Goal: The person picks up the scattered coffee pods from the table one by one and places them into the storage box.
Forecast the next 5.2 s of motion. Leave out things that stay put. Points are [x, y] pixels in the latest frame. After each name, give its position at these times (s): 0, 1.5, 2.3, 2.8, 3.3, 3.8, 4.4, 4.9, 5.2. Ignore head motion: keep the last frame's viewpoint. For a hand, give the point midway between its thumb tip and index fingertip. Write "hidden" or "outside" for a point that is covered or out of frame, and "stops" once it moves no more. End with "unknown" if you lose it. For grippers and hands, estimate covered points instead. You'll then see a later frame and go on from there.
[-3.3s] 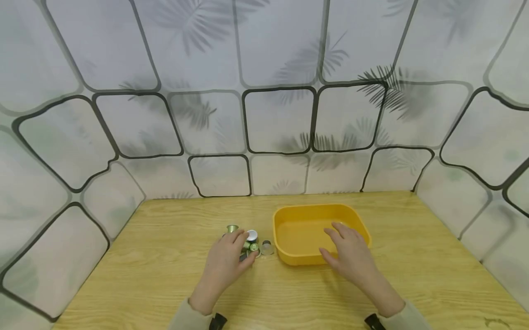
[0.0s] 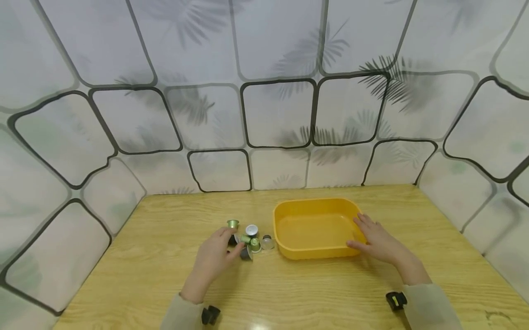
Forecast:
black coffee pod: [246, 254] [246, 254] [246, 253] [247, 253] [247, 253] [249, 246] [253, 240] [266, 237] [273, 234]
left hand: [241, 237] [248, 250] [247, 254] [249, 256] [250, 257] [251, 249] [257, 245] [269, 240] [277, 237]

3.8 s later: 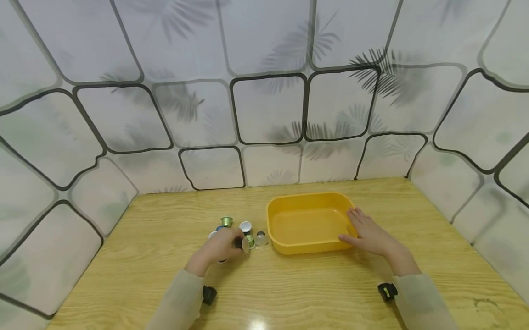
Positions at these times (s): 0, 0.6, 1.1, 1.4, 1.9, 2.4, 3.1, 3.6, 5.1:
black coffee pod: [241, 244] [246, 237] [258, 234] [265, 231] [278, 223] [290, 221] [307, 221] [321, 222] [336, 230]
left hand: [244, 247] [250, 242] [262, 237] [270, 234] [282, 227] [293, 223] [309, 224] [323, 225] [337, 235]

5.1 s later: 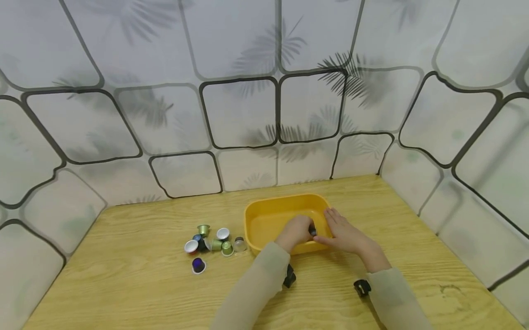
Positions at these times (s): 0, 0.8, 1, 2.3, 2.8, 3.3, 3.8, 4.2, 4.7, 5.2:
left hand: [314, 235] [314, 235] [314, 236] [312, 230] [307, 224] [303, 223] [297, 220] [295, 221] [286, 222] [273, 223]

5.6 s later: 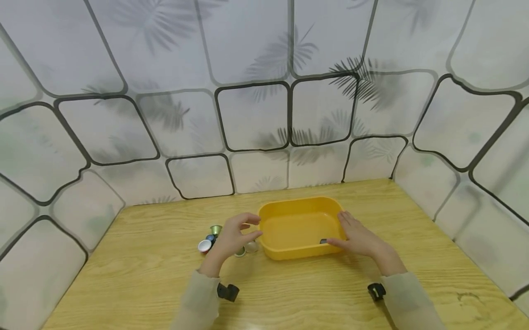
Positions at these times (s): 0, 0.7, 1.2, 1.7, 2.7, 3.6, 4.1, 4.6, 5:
left hand: [262, 225] [232, 227] [223, 233] [219, 241] [217, 251] [217, 256] [217, 259] stops

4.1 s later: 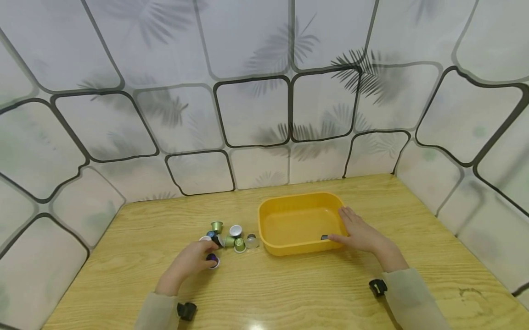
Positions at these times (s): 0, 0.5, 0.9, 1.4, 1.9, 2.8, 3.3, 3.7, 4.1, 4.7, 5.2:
purple coffee pod: [212, 260] [213, 260] [213, 260] [213, 260] [214, 257] [218, 247] [220, 243] [225, 240] [230, 239] [237, 237] [246, 235]
left hand: [217, 256] [217, 259] [216, 260] [215, 260] [216, 258] [220, 247] [221, 243] [226, 241] [232, 239] [239, 238] [247, 235]

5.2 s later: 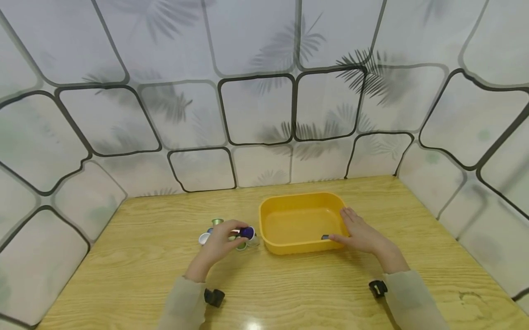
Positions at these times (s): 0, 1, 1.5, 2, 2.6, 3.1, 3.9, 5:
purple coffee pod: [247, 233] [261, 232] [267, 229] [275, 227] [283, 225] [286, 221] [297, 210] [314, 205]
left hand: [248, 233] [262, 232] [269, 230] [276, 228] [285, 225] [287, 222] [297, 213] [315, 207]

